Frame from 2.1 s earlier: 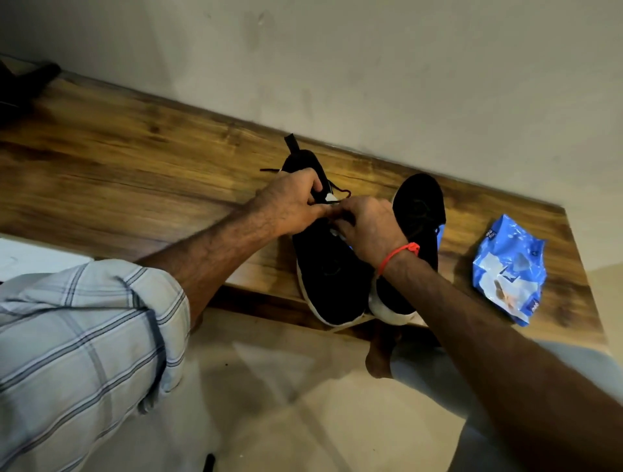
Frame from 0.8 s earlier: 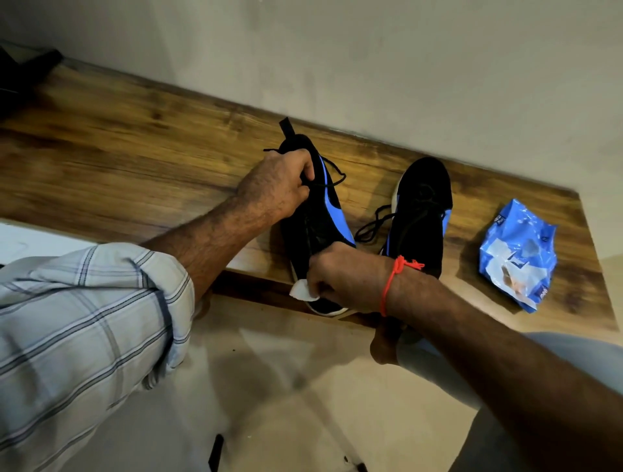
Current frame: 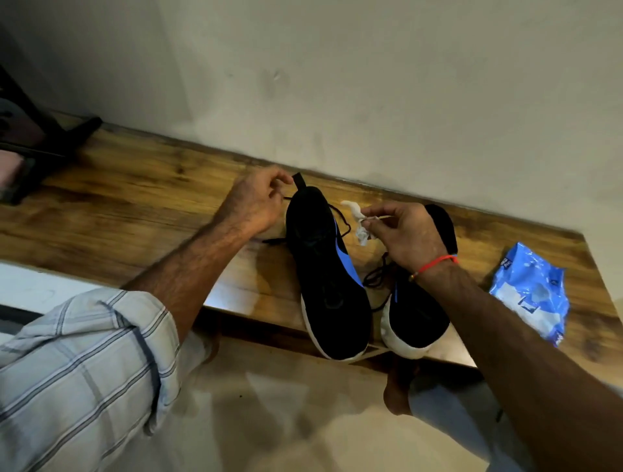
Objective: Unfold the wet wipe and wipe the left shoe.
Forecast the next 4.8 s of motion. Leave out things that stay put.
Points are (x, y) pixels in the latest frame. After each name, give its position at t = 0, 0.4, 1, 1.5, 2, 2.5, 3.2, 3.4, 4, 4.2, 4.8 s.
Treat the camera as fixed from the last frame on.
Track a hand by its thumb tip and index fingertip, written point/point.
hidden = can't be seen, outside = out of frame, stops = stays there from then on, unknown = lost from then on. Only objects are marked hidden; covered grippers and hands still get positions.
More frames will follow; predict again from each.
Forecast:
black and blue sneaker: (327, 274) (326, 282) (331, 291) (338, 288) (335, 278) (333, 271) (333, 265) (335, 267) (326, 268) (318, 261) (316, 257)
white wet wipe: (358, 222) (324, 270) (310, 283) (309, 239) (306, 217) (338, 210) (370, 216) (368, 225) (353, 243) (327, 240) (329, 257)
left hand: (282, 188)/(292, 176) (302, 213)/(301, 189) (312, 204)/(294, 199) (349, 266)/(325, 254) (333, 261)/(309, 247) (329, 262)/(305, 242) (330, 250)/(315, 176) (320, 255)/(326, 232) (319, 259)/(302, 254) (323, 257)/(315, 256) (321, 263)/(312, 265)
right hand: (365, 221)/(361, 213) (336, 267)/(326, 267) (319, 274)/(309, 274) (320, 235)/(303, 232) (313, 213)/(322, 219) (352, 220)/(348, 216) (372, 221)/(374, 214) (371, 227)/(372, 222) (352, 243)/(349, 240) (329, 240)/(325, 234) (326, 248)/(318, 244)

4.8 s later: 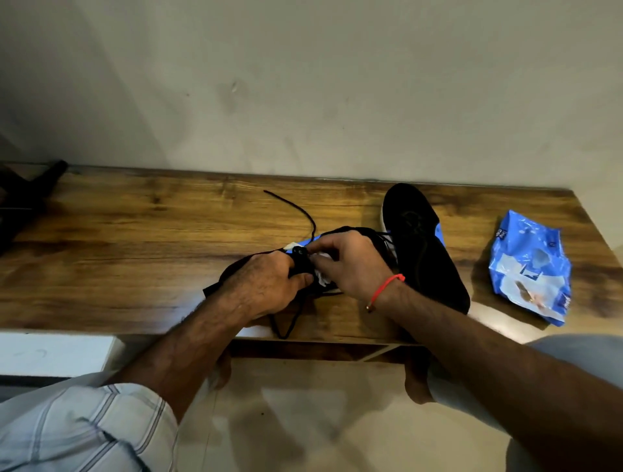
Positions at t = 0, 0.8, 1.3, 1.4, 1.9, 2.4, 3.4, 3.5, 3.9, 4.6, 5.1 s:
black and blue sneaker: (307, 266) (329, 207) (324, 199) (320, 201) (316, 195) (336, 219) (325, 215) (316, 206) (348, 231) (364, 213) (350, 202)
white wet wipe: (319, 263) (332, 172) (307, 192) (325, 185) (371, 173) (339, 176) (326, 194) (318, 217) (348, 191) (387, 149) (362, 227)
left hand: (312, 271)/(304, 274) (338, 242)/(327, 236) (327, 245)/(316, 233) (326, 242)/(313, 236) (322, 229)/(310, 222) (333, 232)/(329, 221) (309, 217)/(316, 209) (300, 210)/(308, 203) (325, 209)/(343, 216) (356, 226)/(357, 252) (355, 246)/(343, 254)
right hand: (315, 254)/(306, 252) (358, 178)/(347, 169) (341, 195)/(326, 187) (346, 191)/(334, 188) (386, 179)/(373, 172) (351, 188)/(348, 180) (334, 208)/(326, 201) (323, 231)/(315, 225) (362, 185)/(354, 181) (406, 148)/(399, 142) (350, 210)/(344, 207)

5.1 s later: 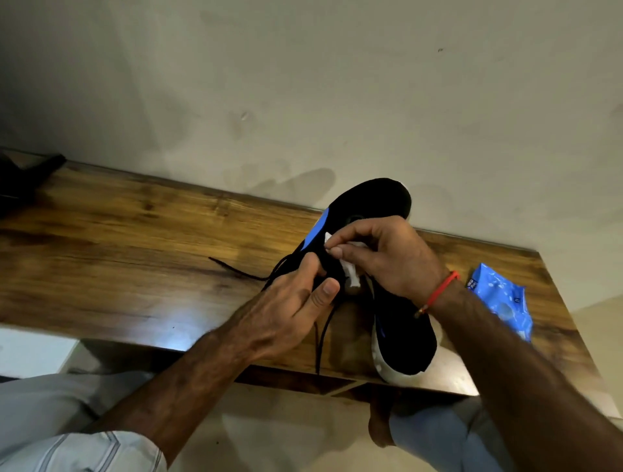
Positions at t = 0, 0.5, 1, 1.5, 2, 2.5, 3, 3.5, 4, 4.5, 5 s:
black and blue sneaker: (336, 238) (313, 230) (293, 236) (305, 275) (306, 259) (296, 246) (299, 234) (290, 236) (264, 244) (257, 253) (272, 311)
white wet wipe: (345, 263) (335, 226) (292, 269) (317, 248) (344, 242) (316, 248) (329, 240) (350, 252) (348, 269) (342, 279) (342, 267)
left hand: (335, 280)/(323, 286) (261, 207)/(311, 222) (236, 196)/(301, 218) (302, 240)/(317, 248) (301, 312)/(297, 235) (307, 253)/(309, 227) (313, 251)/(305, 216) (305, 246)/(281, 225) (315, 252)/(313, 240) (301, 282)/(310, 238) (299, 232)/(305, 200)
right hand: (336, 246)/(330, 242) (344, 236)/(338, 230) (313, 265)/(307, 259) (323, 248)/(321, 253) (347, 244)/(343, 235) (336, 242)/(331, 235) (340, 242)/(333, 228) (345, 249)/(342, 244) (336, 266)/(338, 256) (325, 277)/(327, 268) (323, 252)/(312, 239)

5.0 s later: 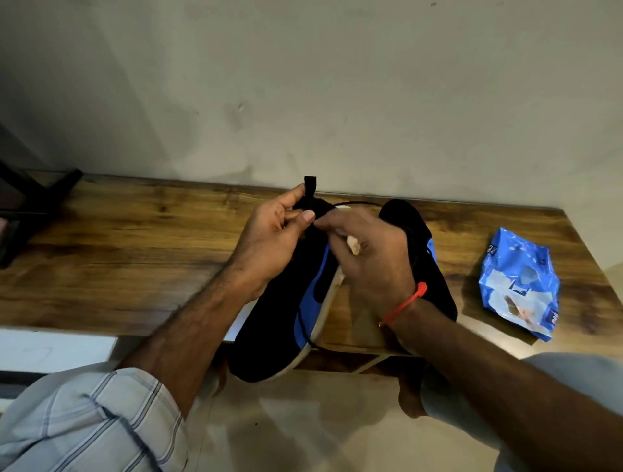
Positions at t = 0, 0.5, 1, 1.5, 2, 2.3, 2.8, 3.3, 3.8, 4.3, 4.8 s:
black and blue sneaker: (290, 294) (321, 297) (307, 261) (323, 285) (296, 254) (318, 283) (306, 299) (300, 300) (297, 291) (300, 286) (276, 275)
white wet wipe: (353, 244) (353, 193) (297, 299) (358, 194) (296, 296) (345, 202) (330, 269) (326, 270) (327, 324) (357, 342) (396, 238)
left hand: (308, 215)/(311, 182) (323, 206)/(330, 182) (288, 185)/(285, 166) (322, 226)/(307, 176) (280, 198)/(255, 166) (307, 213)/(283, 174) (319, 245)/(259, 193) (295, 279)/(303, 233) (290, 268)/(302, 224) (293, 257)/(300, 219) (271, 241)/(259, 222)
right hand: (334, 231)/(321, 220) (363, 185)/(353, 176) (314, 298)/(300, 293) (370, 186)/(361, 181) (305, 289)/(300, 286) (351, 196)/(349, 194) (324, 274)/(315, 263) (315, 273)/(310, 269) (317, 331)/(322, 322) (357, 336)/(350, 333) (397, 235)/(395, 227)

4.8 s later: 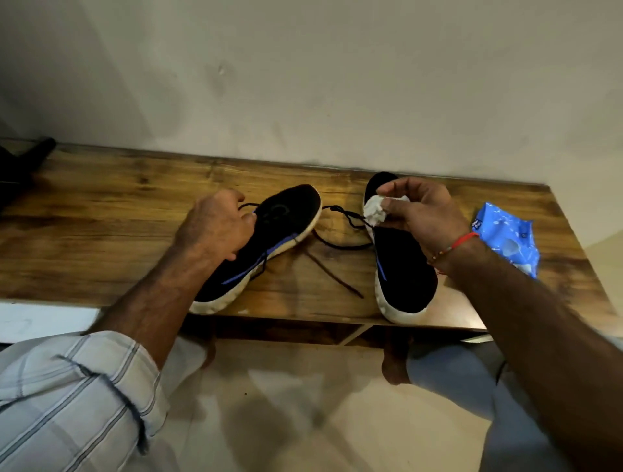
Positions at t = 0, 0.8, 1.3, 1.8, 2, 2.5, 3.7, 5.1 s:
black and blue sneaker: (259, 245) (259, 246) (259, 246) (259, 246) (259, 246) (259, 246) (272, 256) (283, 230)
black and blue sneaker: (399, 253) (406, 253) (406, 248) (414, 253) (419, 261) (416, 255) (407, 258) (407, 258)
white wet wipe: (380, 208) (390, 264) (407, 264) (418, 256) (447, 283) (413, 290) (280, 254) (314, 242)
left hand: (253, 210)/(241, 192) (382, 274)/(372, 218) (405, 291)/(383, 225) (418, 284)/(378, 227) (416, 289)/(385, 230) (402, 281)/(388, 226) (264, 249)/(258, 248) (303, 204)/(303, 233)
right hand: (381, 204)/(379, 196) (397, 271)/(391, 271) (397, 272)/(388, 272) (435, 254)/(421, 262) (455, 286)/(448, 290) (417, 281)/(410, 279) (292, 254)/(282, 257) (317, 251)/(313, 243)

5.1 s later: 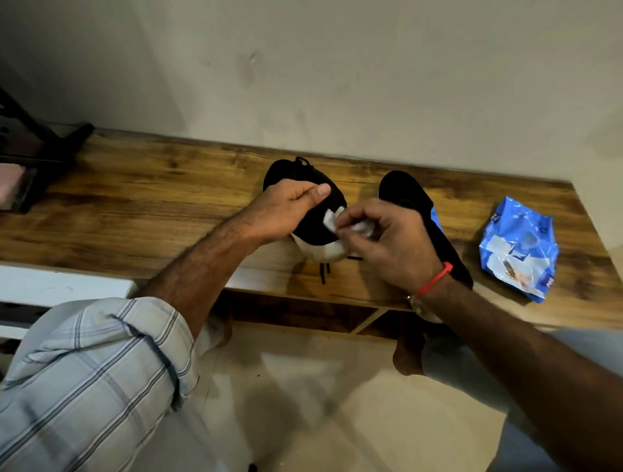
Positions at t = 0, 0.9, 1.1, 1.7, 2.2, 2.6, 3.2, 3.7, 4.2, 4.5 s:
black and blue sneaker: (310, 208) (299, 220) (299, 222) (300, 224) (326, 235) (310, 221) (317, 198) (328, 203) (311, 208) (294, 225)
white wet wipe: (339, 221) (361, 205) (372, 201) (323, 214) (353, 203) (404, 164) (373, 196) (388, 165) (428, 158) (431, 197)
left hand: (328, 185)/(327, 214) (319, 237)/(292, 255) (317, 242)/(292, 259) (304, 203)/(301, 182) (331, 226)/(332, 150) (306, 226)/(325, 163) (315, 219)/(306, 138) (321, 229)/(322, 146) (308, 219)/(307, 144) (295, 230)/(289, 161)
right hand: (341, 229)/(338, 222) (370, 199)/(367, 195) (383, 194)/(375, 188) (332, 207)/(328, 200) (340, 201)/(334, 193) (413, 155)/(408, 152) (379, 188)/(372, 190) (402, 162)/(399, 159) (442, 148)/(436, 139) (439, 192)/(430, 186)

